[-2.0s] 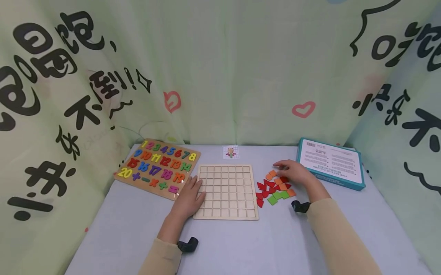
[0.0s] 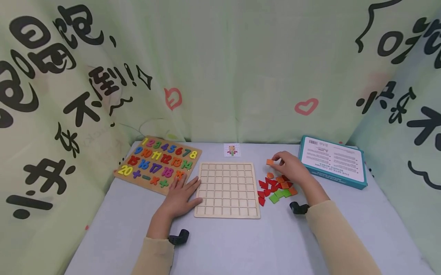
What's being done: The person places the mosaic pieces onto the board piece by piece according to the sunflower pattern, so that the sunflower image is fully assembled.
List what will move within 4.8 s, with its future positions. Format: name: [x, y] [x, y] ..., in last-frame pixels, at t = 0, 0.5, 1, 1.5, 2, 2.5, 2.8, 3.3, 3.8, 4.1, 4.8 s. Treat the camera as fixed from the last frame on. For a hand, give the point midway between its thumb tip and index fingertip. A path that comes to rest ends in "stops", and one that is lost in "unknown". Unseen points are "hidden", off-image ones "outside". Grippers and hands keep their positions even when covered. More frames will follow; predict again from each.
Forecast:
orange square mosaic piece: [270, 162] [244, 167] [229, 171] stops
right hand: [275, 164] [250, 168] [236, 172] [233, 171] [233, 171] [233, 171] [233, 171] [233, 171] [238, 169] [259, 166] [287, 176]

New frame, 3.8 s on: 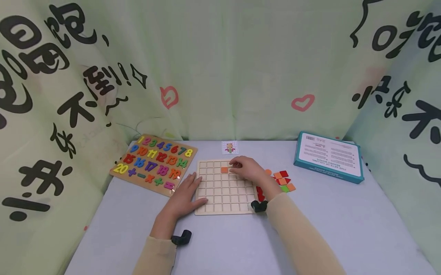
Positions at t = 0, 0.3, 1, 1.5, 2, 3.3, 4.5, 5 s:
red triangle mosaic piece: [287, 180] [288, 180] [288, 180] [288, 179] [289, 176] [291, 173] [231, 166] [219, 168]
right hand: [236, 166] [257, 163] [285, 173] [291, 178] [291, 177] [291, 174] [238, 167] [226, 168]

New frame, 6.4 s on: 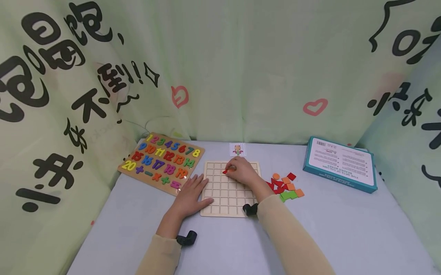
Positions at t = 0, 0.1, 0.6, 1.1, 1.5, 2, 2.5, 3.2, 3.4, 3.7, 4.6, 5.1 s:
right hand: [232, 171] [232, 171] [231, 170] [232, 171] [232, 170] [248, 162] [283, 170] [289, 185] stops

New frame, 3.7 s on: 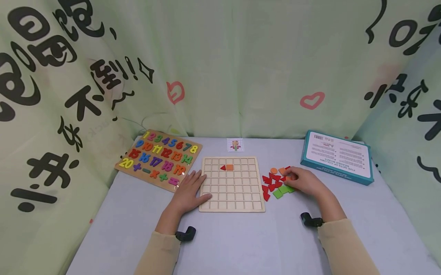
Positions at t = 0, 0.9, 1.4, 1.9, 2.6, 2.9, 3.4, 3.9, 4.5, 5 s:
red triangle mosaic piece: [283, 179] [283, 178] [285, 175] [274, 167] [249, 162] [241, 163] [238, 165] stops
right hand: [287, 178] [286, 178] [287, 176] [278, 170] [254, 164] [246, 164] [242, 167] stops

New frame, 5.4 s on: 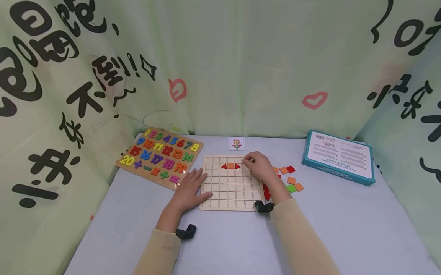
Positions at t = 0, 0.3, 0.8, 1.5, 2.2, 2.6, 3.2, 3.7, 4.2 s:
orange square mosaic piece: [291, 180] [291, 180] [291, 180] [291, 179] [292, 177] [292, 175] [282, 166] [255, 166] [236, 169]
right hand: [249, 160] [265, 160] [292, 173] [294, 178] [296, 177] [296, 176] [286, 168] [260, 166] [241, 168]

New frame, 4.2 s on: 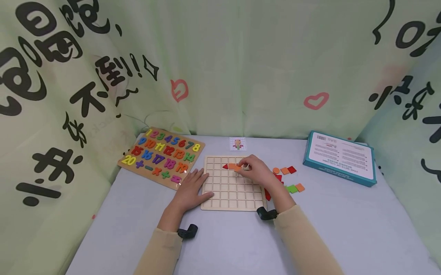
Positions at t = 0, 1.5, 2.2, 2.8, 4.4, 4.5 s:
orange square mosaic piece: [238, 169] [224, 173] stops
right hand: [243, 169] [231, 171] [232, 170] [243, 169] [285, 168] [282, 168]

